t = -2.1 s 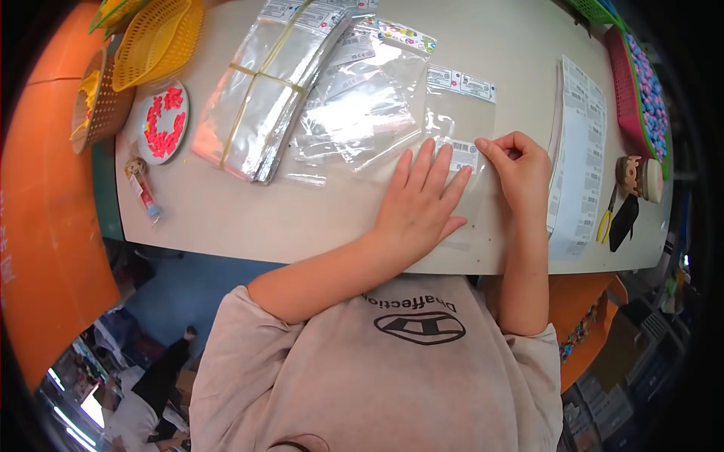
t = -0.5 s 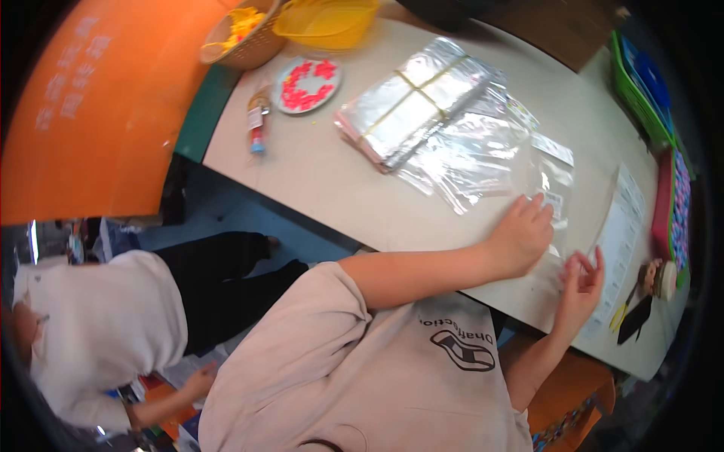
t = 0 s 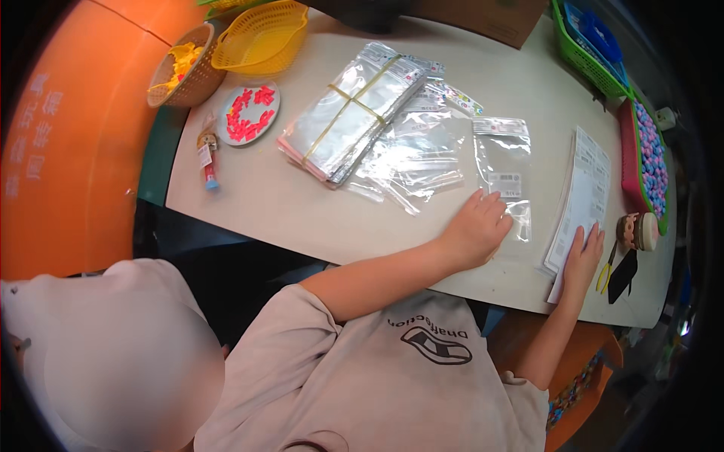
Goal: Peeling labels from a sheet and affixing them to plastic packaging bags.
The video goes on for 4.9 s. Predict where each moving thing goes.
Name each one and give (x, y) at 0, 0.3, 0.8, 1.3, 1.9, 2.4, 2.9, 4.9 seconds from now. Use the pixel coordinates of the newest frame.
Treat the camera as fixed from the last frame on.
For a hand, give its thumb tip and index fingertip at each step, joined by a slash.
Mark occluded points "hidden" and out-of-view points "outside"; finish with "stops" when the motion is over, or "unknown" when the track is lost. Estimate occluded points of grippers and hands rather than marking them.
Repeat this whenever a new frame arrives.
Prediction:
clear plastic bag with barcode label: (503, 183) (509, 185) (516, 186) (528, 196) (521, 200) stops
partly used barcode label sheet: (584, 209) (584, 209) (584, 209) (584, 209) (584, 209) (584, 209) (584, 209) (577, 239)
left hand: (496, 238)/(501, 222) (497, 257)/(497, 231) (227, 163)/(217, 169) (276, 171)/(270, 171) (177, 181)/(190, 174) (158, 157)/(189, 151) outside/(351, 438) (561, 184)/(555, 176)
right hand: (581, 231)/(595, 225) (527, 202)/(537, 177) (495, 198)/(508, 172) (488, 195)/(502, 171) (487, 194)/(501, 169) (496, 197)/(508, 172) (506, 201)/(518, 177) (596, 233)/(598, 231)

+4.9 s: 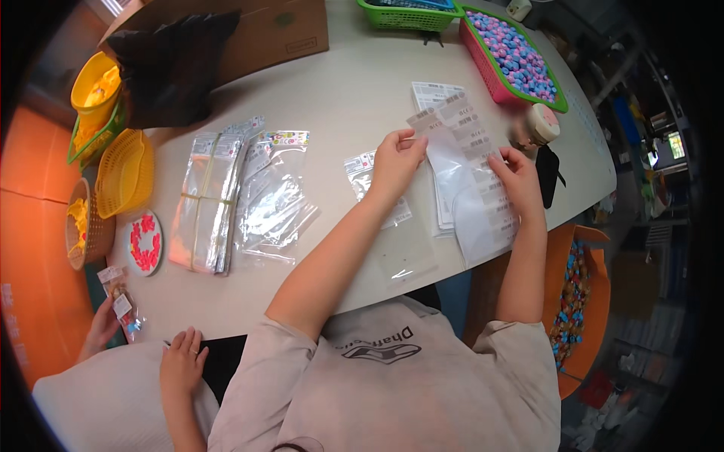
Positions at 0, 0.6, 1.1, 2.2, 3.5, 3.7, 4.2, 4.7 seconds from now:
partly used barcode label sheet: (471, 181) (432, 223) (411, 236) (410, 255) (404, 250) (404, 236) (434, 179) (436, 170)
white barcode label: (423, 120) (409, 158) (388, 163) (386, 187) (395, 174) (443, 130) (488, 133) (440, 130)
left hand: (421, 145)/(415, 141) (405, 159)/(403, 160) (399, 180)/(396, 155) (387, 199)/(369, 124) (387, 193)/(374, 136) (383, 186)/(369, 142) (426, 116)/(410, 100) (258, 184)/(233, 167)
right hand: (487, 162)/(489, 158) (433, 162)/(432, 139) (410, 183)/(407, 164) (407, 194)/(402, 186) (403, 176)/(399, 167) (455, 131)/(451, 130) (502, 138)/(496, 127) (429, 127)/(429, 119)

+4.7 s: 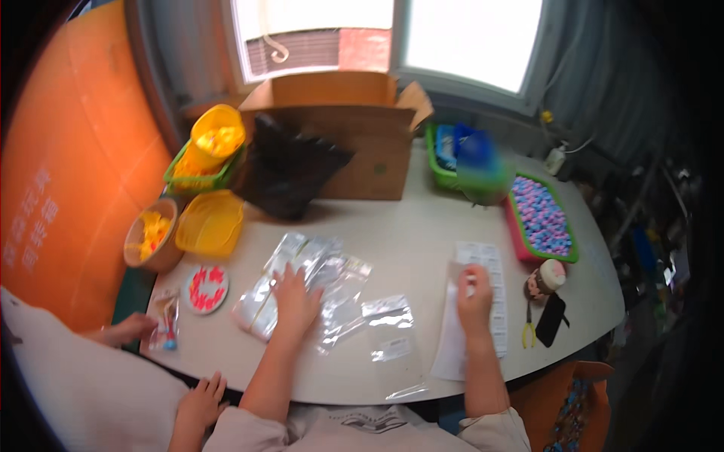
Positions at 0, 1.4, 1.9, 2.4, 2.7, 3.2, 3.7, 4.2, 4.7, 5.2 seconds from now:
white barcode label: (471, 282) (406, 320) (378, 258) (321, 207) (323, 210) (319, 213) (322, 227) (348, 216) (304, 226) (317, 240)
banded bundle of clear plastic bags: (277, 285) (277, 285) (277, 285) (282, 292) (286, 293) (283, 294) (293, 291) (301, 282) (287, 295) (289, 293)
left hand: (321, 290)/(305, 268) (343, 299)/(339, 289) (348, 312)/(337, 295) (299, 267)/(291, 259) (298, 258)/(296, 250) (297, 252)/(292, 248) (300, 253)/(293, 253) (282, 242)/(280, 238) (282, 244)/(281, 241) (293, 242)/(292, 243)
right hand: (462, 279)/(464, 273) (420, 319)/(418, 321) (358, 305)/(388, 271) (304, 260)/(325, 220) (309, 262)/(327, 225) (318, 256)/(326, 224) (324, 260)/(328, 231) (324, 259)/(350, 233) (303, 259)/(310, 236) (313, 263)/(328, 243)

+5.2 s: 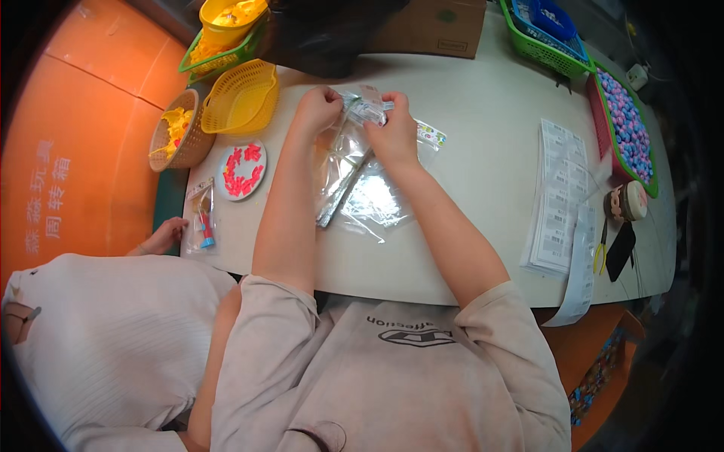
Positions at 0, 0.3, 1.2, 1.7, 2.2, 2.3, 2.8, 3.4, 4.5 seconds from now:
clear plastic bag with barcode label: (600, 181) (600, 181) (600, 181) (600, 181) (600, 181) (600, 181) (620, 154) (461, 188) hidden
white barcode label: (370, 96) (401, 108) (414, 104) (459, 65) hidden hidden hidden hidden (479, 106)
banded bundle of clear plastic bags: (337, 160) (346, 162) (340, 165) (348, 172) (345, 163) stops
small stack of clear plastic bags: (353, 136) (374, 144) (372, 143) (406, 109) (648, 208) (639, 271) (608, 348) (577, 386) (455, 193)
left hand: (340, 102)/(339, 103) (340, 104)/(341, 90) (353, 90)/(350, 95) (375, 111)/(368, 103) (499, 87)/(474, 50) (599, 137)/(574, 93) (615, 137)/(609, 127) (455, 181)/(436, 125) (428, 226)/(414, 172)
right hand: (366, 123)/(384, 99) (390, 137)/(411, 115) (392, 138)/(421, 121) (438, 95)/(467, 83) (661, 251)/(689, 253) unknown

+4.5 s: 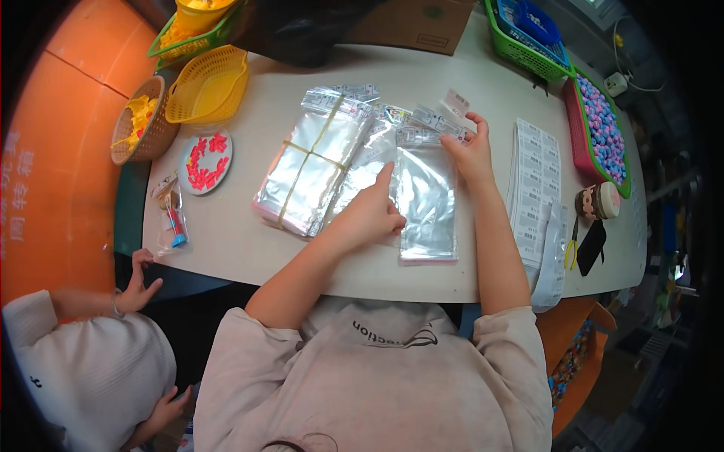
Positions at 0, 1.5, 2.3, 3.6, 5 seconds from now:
white barcode label: (456, 104) (451, 212) (441, 207) (446, 201) (489, 177)
small stack of clear plastic bags: (428, 190) (430, 197) (430, 197) (432, 207) (431, 204)
left hand: (400, 222)/(386, 168) (432, 241)/(426, 170) (430, 209)/(432, 192) (427, 276)/(429, 220) (417, 269)/(421, 206)
right hand: (441, 137)/(463, 114) (471, 208)/(462, 212) (453, 209)/(453, 201) (463, 197)/(458, 195) (469, 202)/(502, 182)

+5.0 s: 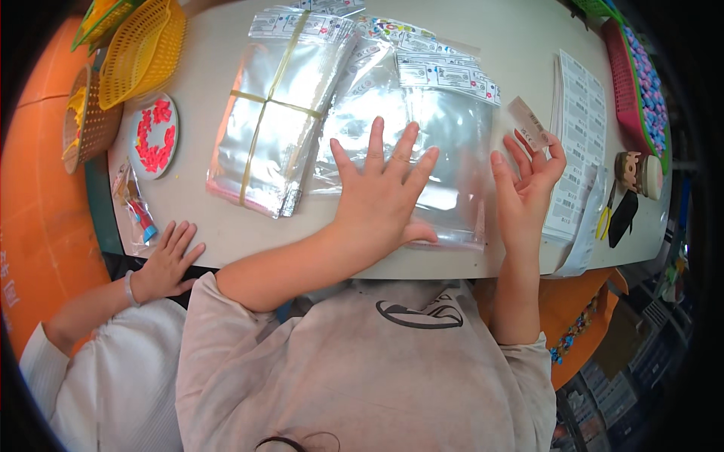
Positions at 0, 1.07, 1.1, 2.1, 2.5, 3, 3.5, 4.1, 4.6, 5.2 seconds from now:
white barcode label: (527, 122) (455, 169) (454, 167) (457, 175) (459, 173) (457, 173) (454, 173) (456, 171) (459, 172) (467, 168)
left hand: (429, 232)/(433, 153) (420, 236)/(429, 137) (420, 237)/(428, 136) unknown
right hand: (499, 154)/(544, 131) (481, 170)/(473, 163) (480, 167)/(474, 161) (479, 173)/(478, 168) (480, 172)/(478, 166) (478, 172)/(476, 166) (473, 174)/(476, 165) (474, 173)/(476, 161) (476, 171)/(479, 160) (474, 180)/(484, 152)

